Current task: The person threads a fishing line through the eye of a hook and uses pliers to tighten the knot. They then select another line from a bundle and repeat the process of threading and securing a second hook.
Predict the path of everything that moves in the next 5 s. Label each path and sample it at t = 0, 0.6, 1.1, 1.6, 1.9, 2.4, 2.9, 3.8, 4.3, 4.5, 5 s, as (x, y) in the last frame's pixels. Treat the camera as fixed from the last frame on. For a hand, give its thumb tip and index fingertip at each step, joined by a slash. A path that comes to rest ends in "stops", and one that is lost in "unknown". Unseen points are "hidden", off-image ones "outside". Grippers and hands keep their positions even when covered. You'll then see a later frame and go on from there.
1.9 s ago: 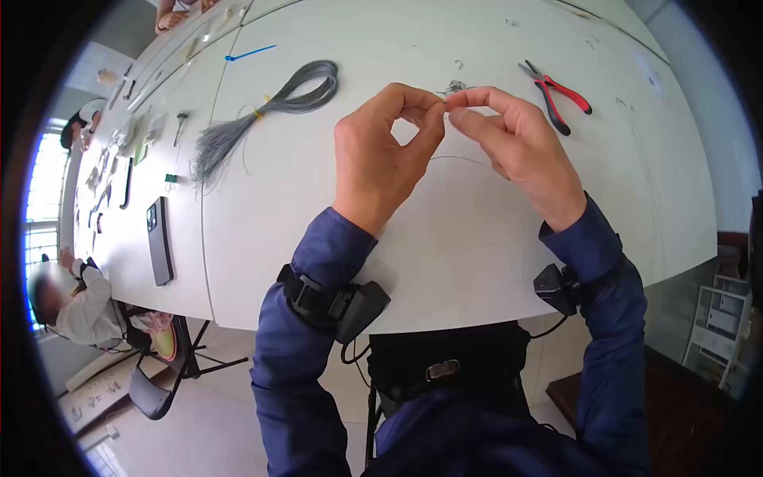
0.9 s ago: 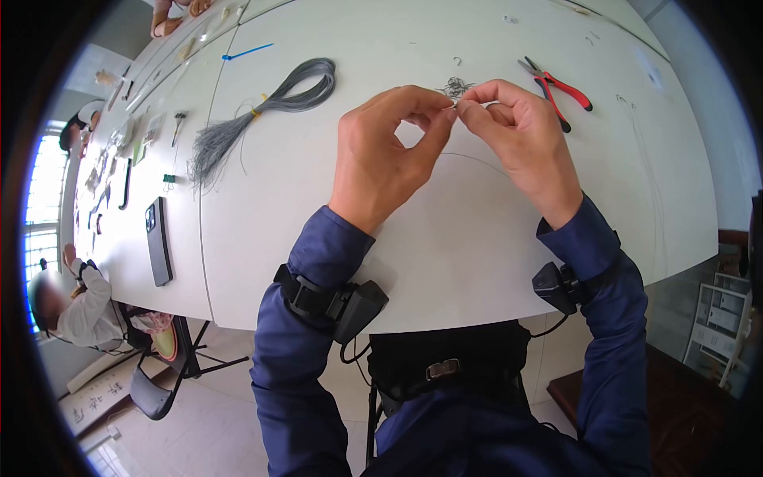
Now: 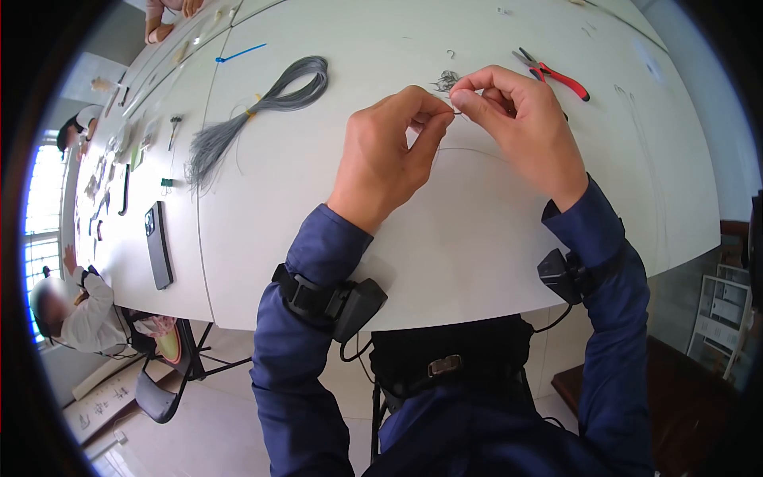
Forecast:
red and black pliers: (544, 72) (544, 72) (544, 72) (544, 72) (544, 72) (544, 72) (544, 72) (542, 72) (544, 65) (453, 105) (433, 111)
small metal fishing hook: (455, 113) (446, 106) (453, 107) (443, 99) (446, 103) (432, 99) (418, 91) (405, 86) stops
thin gray fishing line strand: (460, 149) (450, 148) (461, 149) (458, 150) (460, 151) (444, 149) (468, 128) (508, 138) (510, 132) (447, 102) (428, 103)
left hand: (444, 117)/(439, 115) (437, 111)/(431, 110) (439, 111)/(436, 109) (435, 110)/(429, 102) (434, 108)/(433, 94) (423, 96)/(423, 101) (407, 89)/(415, 98) (394, 83)/(401, 95) stops
right hand: (458, 100)/(463, 97) (456, 100)/(459, 95) (452, 107)/(452, 120) (453, 100)/(452, 109) (454, 103)/(457, 113) (432, 125)/(424, 136) (468, 99)/(477, 129) (549, 94)/(564, 69) (540, 72)/(547, 82) (457, 107)/(481, 120) (434, 115)/(459, 128)

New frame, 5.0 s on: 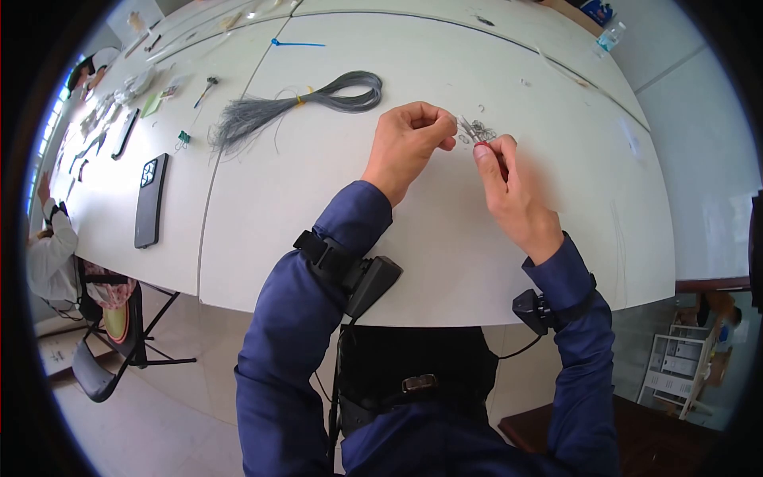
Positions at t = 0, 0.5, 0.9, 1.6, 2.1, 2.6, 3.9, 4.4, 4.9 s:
red and black pliers: (483, 147) (614, 127) (672, 181) (685, 211) (587, 148) (498, 126) (480, 146) (480, 145) (485, 138)
small metal fishing hook: (458, 122) (460, 131) (459, 132) (460, 133) (465, 127) (474, 139) (453, 118) stops
thin gray fishing line strand: (475, 141) (534, 107) (570, 132) (571, 142) (539, 158) (568, 181) (555, 172) stops
left hand: (451, 121)/(450, 127) (453, 132)/(451, 140) (452, 133)/(450, 141) (452, 132)/(451, 141) (456, 124)/(460, 134) (466, 136)/(472, 148) (448, 115)/(443, 121) (453, 120)/(446, 124) (448, 118)/(451, 128)
right hand: (481, 150)/(491, 164) (613, 123)/(604, 144) (673, 170)/(666, 185) (691, 198)/(684, 209) (573, 150)/(571, 162) (484, 133)/(489, 158) (480, 136)/(469, 174) (478, 137)/(472, 175) (482, 133)/(478, 168)

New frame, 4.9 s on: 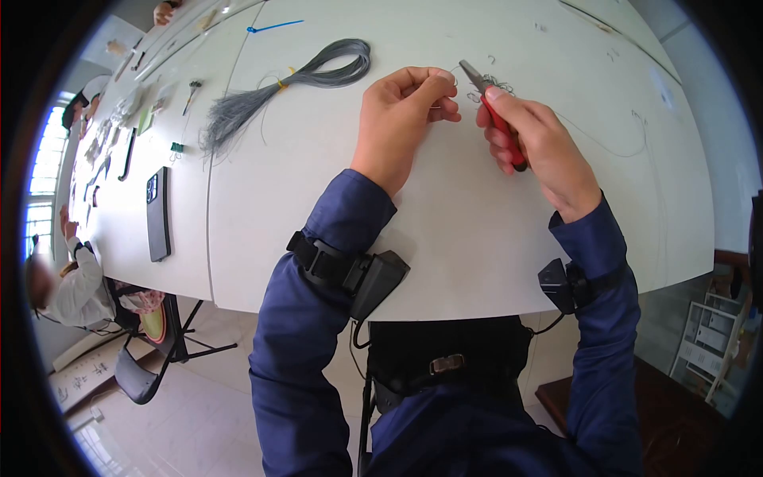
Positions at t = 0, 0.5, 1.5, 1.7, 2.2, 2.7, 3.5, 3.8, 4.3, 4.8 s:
red and black pliers: (491, 98) (506, 86) (503, 102) (509, 98) (499, 141) (477, 103) stops
small metal fishing hook: (454, 80) (480, 92) (486, 109) (447, 73) (427, 60) (443, 70) stops
thin gray fishing line strand: (590, 137) (594, 138) (608, 149) (607, 143) (553, 115) (575, 127) stops
left hand: (445, 76)/(452, 87) (466, 91)/(475, 89) (471, 106)/(474, 97) (439, 80)/(435, 75) (420, 68)/(411, 67) (439, 75)/(427, 74) stops
right hand: (489, 91)/(491, 134) (495, 95)/(491, 117) (513, 100)/(504, 132) (513, 89)/(507, 131) (501, 132)/(503, 169) (481, 106)/(477, 132) (479, 106)/(481, 130) stops

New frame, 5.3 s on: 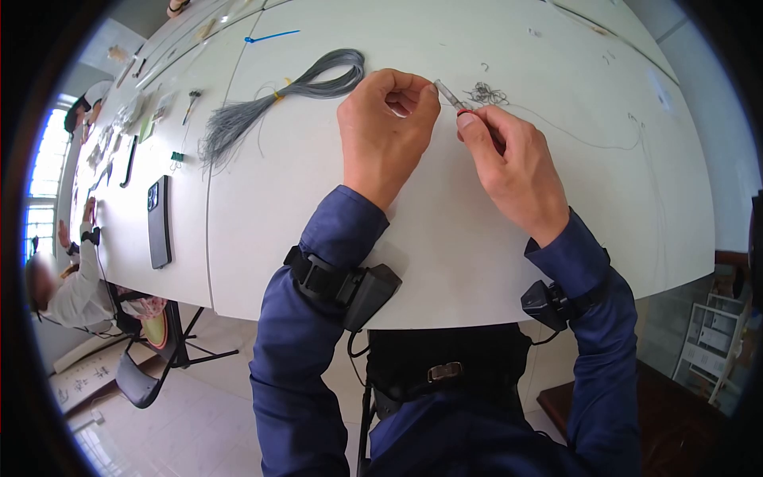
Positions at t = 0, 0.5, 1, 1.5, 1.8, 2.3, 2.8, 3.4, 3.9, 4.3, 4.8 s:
red and black pliers: (464, 112) (463, 113) (464, 111) (463, 111) (463, 112) (461, 112) (461, 113) (496, 88) (498, 87) (494, 89) (490, 91)
small metal fishing hook: (435, 83) (435, 84) (434, 82) (434, 84) (436, 83) (433, 84) (431, 85) (471, 105) (468, 104) (472, 108) (471, 113)
thin gray fishing line strand: (566, 132) (566, 132) (565, 132) (565, 132) (564, 133) (562, 131) (564, 133) (586, 145) (583, 142) stops
left hand: (434, 89)/(424, 89) (431, 90)/(422, 89) (431, 89)/(420, 90) (432, 89)/(423, 90) (434, 88)/(424, 89) (429, 91)/(420, 91) (429, 91)/(420, 91) (465, 109)/(457, 109) (456, 106)/(458, 112) (465, 113)/(456, 118) (463, 115)/(459, 122)
right hand: (466, 120)/(476, 144) (465, 120)/(476, 145) (467, 117)/(476, 145) (465, 115)/(472, 144) (463, 117)/(473, 143) (464, 118)/(472, 142) (461, 120)/(471, 147) (483, 101)/(482, 115) (485, 104)/(483, 118) stops

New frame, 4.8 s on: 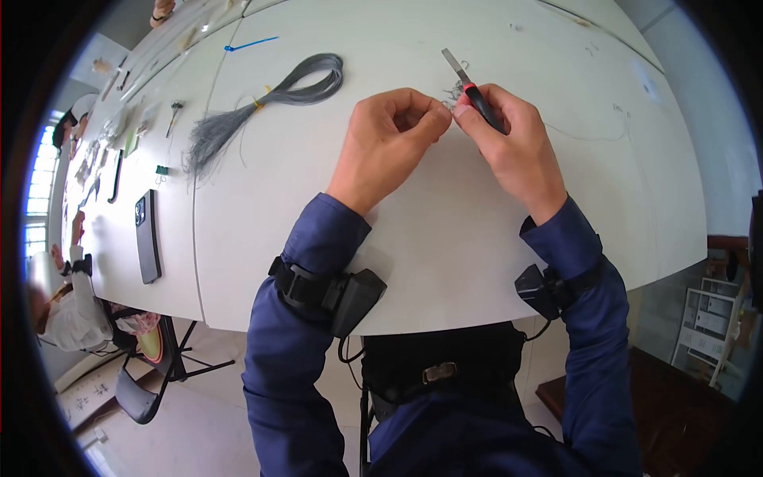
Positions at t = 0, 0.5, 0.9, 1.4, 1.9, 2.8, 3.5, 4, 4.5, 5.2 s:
red and black pliers: (470, 89) (480, 94) (475, 104) (475, 99) (495, 86) (450, 114) (449, 113) (449, 112) (548, 64) (542, 74)
small metal fishing hook: (452, 112) (457, 110) (460, 120) (449, 99) (447, 97) (421, 84) (420, 84) (420, 87) (421, 80) (451, 95)
thin gray fishing line strand: (566, 134) (577, 136) (576, 136) (574, 137) (583, 139) (549, 124) (550, 125) (551, 125) (540, 120) (506, 108)
left hand: (443, 115)/(440, 122) (452, 118)/(463, 99) (455, 124)/(462, 111) (438, 103)/(436, 98) (437, 104)/(432, 100) (412, 91)/(405, 89) (414, 93)/(405, 92) (416, 97)/(409, 101) (415, 84)/(418, 87) (442, 99)/(445, 103)
right hand: (464, 106)/(465, 113) (479, 103)/(469, 120) (478, 108)/(467, 129) (473, 107)/(462, 128) (484, 93)/(478, 113) (446, 112)/(446, 157) (444, 116)/(448, 155) (448, 116)/(460, 156) (548, 71)/(553, 70) (518, 73)/(523, 52)

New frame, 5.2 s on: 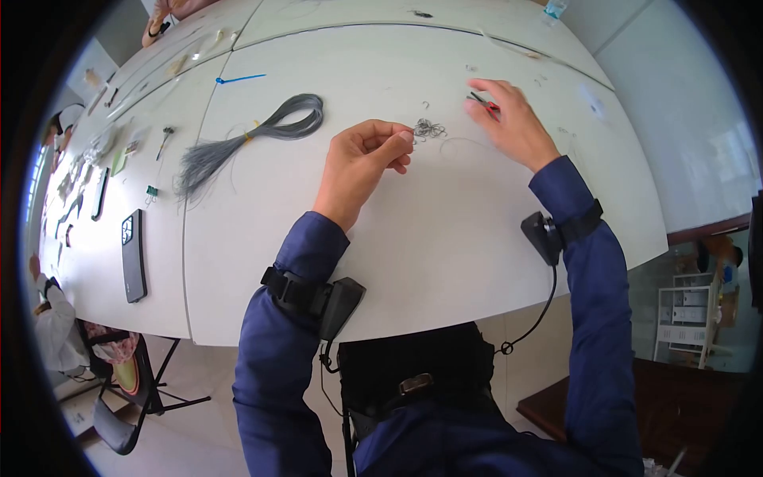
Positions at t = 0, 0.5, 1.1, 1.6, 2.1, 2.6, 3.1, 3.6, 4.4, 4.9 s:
small metal fishing hook: (414, 131) (407, 131) (565, 132) (565, 132) (565, 132) (565, 132) (565, 132) hidden hidden hidden
thin gray fishing line strand: (460, 140) (559, 99) (607, 205) (605, 209) (599, 206) (599, 206) (599, 206) (599, 206) hidden hidden
left hand: (407, 135)/(409, 138) (404, 138)/(403, 140) (421, 153)/(424, 153) (418, 149)/(421, 151) (419, 152)/(421, 154) (412, 164)/(418, 161) (354, 193)/(361, 186) (249, 163)/(238, 140) (266, 152)/(257, 122) (265, 150)/(262, 123)
right hand: (469, 109)/(474, 91) (604, 104)/(579, 118) unknown

